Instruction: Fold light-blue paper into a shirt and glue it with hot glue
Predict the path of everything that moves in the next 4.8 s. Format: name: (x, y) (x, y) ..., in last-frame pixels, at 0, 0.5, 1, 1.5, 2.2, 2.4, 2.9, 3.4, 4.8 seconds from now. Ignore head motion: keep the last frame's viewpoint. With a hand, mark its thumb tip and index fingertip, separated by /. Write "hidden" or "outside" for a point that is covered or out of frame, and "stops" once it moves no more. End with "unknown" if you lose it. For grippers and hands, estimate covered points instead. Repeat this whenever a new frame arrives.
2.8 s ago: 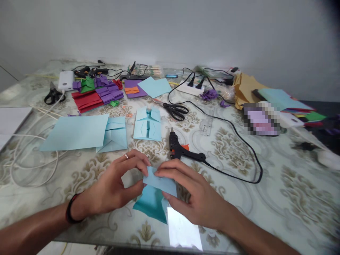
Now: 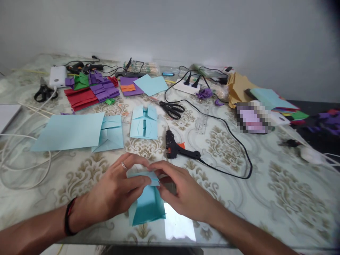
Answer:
black hot glue gun: (175, 147) (175, 147) (175, 147) (183, 148) (194, 176) (189, 181) (185, 185) (184, 188) (185, 183)
left hand: (141, 179)/(150, 185) (143, 186)/(156, 186) (140, 180)/(150, 179) (143, 183)/(151, 176) (144, 182)/(150, 177) (144, 182)/(151, 178) (144, 182)/(150, 179) (144, 182)/(151, 178) (144, 180)/(146, 183)
right hand: (160, 187)/(147, 172) (161, 191)/(147, 173) (189, 156)/(181, 142) (188, 157)/(182, 147) (183, 176)/(193, 185) (182, 178)/(192, 189) (180, 184)/(191, 192) (181, 186)/(191, 193) (173, 188)/(187, 192)

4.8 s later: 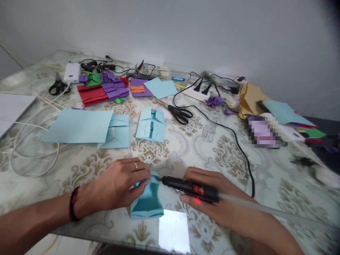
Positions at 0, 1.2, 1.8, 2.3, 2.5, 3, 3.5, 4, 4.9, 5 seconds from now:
light-blue folded paper shirt: (148, 198) (147, 198) (147, 201) (148, 204) (149, 203) (149, 204) (144, 205) (147, 208) (146, 217) (146, 217)
black hot glue gun: (191, 188) (180, 158) stops
left hand: (148, 181)/(149, 184) (147, 179)/(151, 181) (147, 179)/(150, 181) (151, 182)/(152, 187) (151, 182)/(156, 184) (151, 183)/(155, 188) (150, 184)/(156, 185) (146, 187)/(158, 186) (149, 188)/(159, 190) (148, 191)/(159, 193)
right hand: (177, 192)/(192, 198) (192, 162)/(187, 156) (155, 192)/(152, 179) (158, 189)/(155, 185) (160, 186)/(158, 187) (161, 187)/(160, 192) (164, 190)/(169, 197) (168, 186)/(174, 193) (160, 194)/(156, 187) (159, 194)/(158, 188)

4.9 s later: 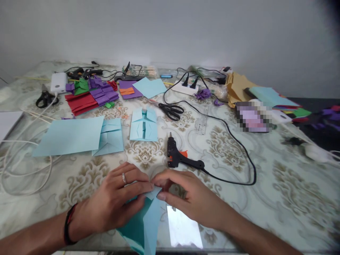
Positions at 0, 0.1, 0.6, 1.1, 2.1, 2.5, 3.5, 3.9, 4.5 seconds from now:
light-blue folded paper shirt: (144, 220) (145, 220) (143, 223) (143, 221) (144, 199) stops
left hand: (145, 191)/(154, 191) (145, 193)/(155, 194) (147, 199)/(155, 199) (141, 194)/(155, 191) (133, 179)/(144, 171) (134, 177)/(145, 169) (132, 177)/(145, 169) stops
right hand: (157, 195)/(153, 188) (156, 194)/(154, 189) (155, 196)/(154, 191) (156, 195)/(153, 192) (156, 191)/(158, 191) stops

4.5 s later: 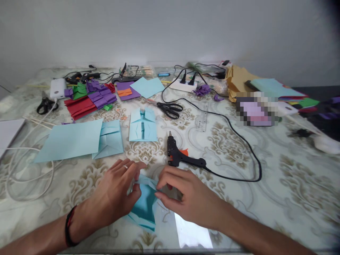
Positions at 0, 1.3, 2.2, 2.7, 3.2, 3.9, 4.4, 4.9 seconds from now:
light-blue folded paper shirt: (144, 201) (144, 201) (148, 200) (155, 191) (158, 197) (153, 193) (153, 195) (155, 191)
left hand: (133, 179)/(147, 169) (129, 179)/(142, 171) (128, 159)/(136, 164) (142, 182)/(144, 170) (141, 181)/(145, 179) (135, 173)/(135, 179) (138, 169)/(137, 174) (128, 155)/(120, 171)
right hand: (157, 191)/(159, 192) (159, 189)/(163, 193) (164, 182)/(164, 190) (177, 173)/(172, 178) (174, 172)/(170, 178) (173, 173)/(170, 179) (171, 173)/(167, 180) (176, 171)/(171, 178)

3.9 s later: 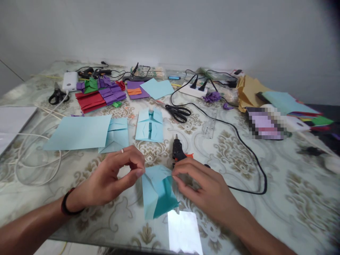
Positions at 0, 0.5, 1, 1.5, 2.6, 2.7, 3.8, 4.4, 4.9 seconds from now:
light-blue folded paper shirt: (158, 191) (158, 193) (161, 190) (160, 187) (153, 162) (151, 163) (155, 156) (155, 156) (148, 160)
left hand: (143, 170)/(142, 176) (144, 166)/(143, 172) (136, 152)/(126, 166) (151, 174)/(136, 191) (151, 182)/(149, 190) (148, 177)/(147, 180) (142, 165)/(139, 165) (144, 163)/(139, 159) (150, 171)/(145, 171)
right hand: (179, 174)/(175, 180) (177, 175)/(173, 181) (183, 173)/(178, 179) (179, 173)/(172, 179) (155, 180)/(165, 193) (155, 184)/(169, 196) (163, 171)/(164, 176) (165, 165)/(171, 178) (160, 171)/(163, 179)

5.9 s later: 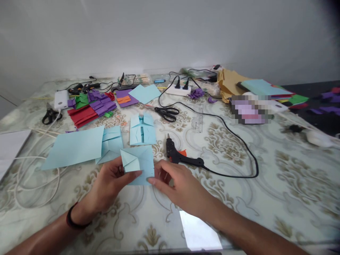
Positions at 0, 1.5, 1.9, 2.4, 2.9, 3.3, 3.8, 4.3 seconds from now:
light-blue folded paper shirt: (139, 165) (144, 173) (143, 174) (147, 188) (146, 189) (146, 190) (146, 192) (146, 192)
black hot glue gun: (175, 154) (175, 156) (179, 144) (180, 171) (170, 179) stops
left hand: (141, 171)/(140, 169) (140, 167)/(138, 155) (139, 168)/(137, 154) (146, 182)/(142, 164) (146, 184)/(144, 165) (146, 185)/(145, 167) stops
right hand: (149, 178)/(157, 183) (182, 158)/(179, 145) (186, 152)/(180, 145) (166, 179)/(175, 178) (160, 186)/(174, 186) (159, 184)/(173, 186) (160, 182)/(177, 185) (161, 181)/(178, 184)

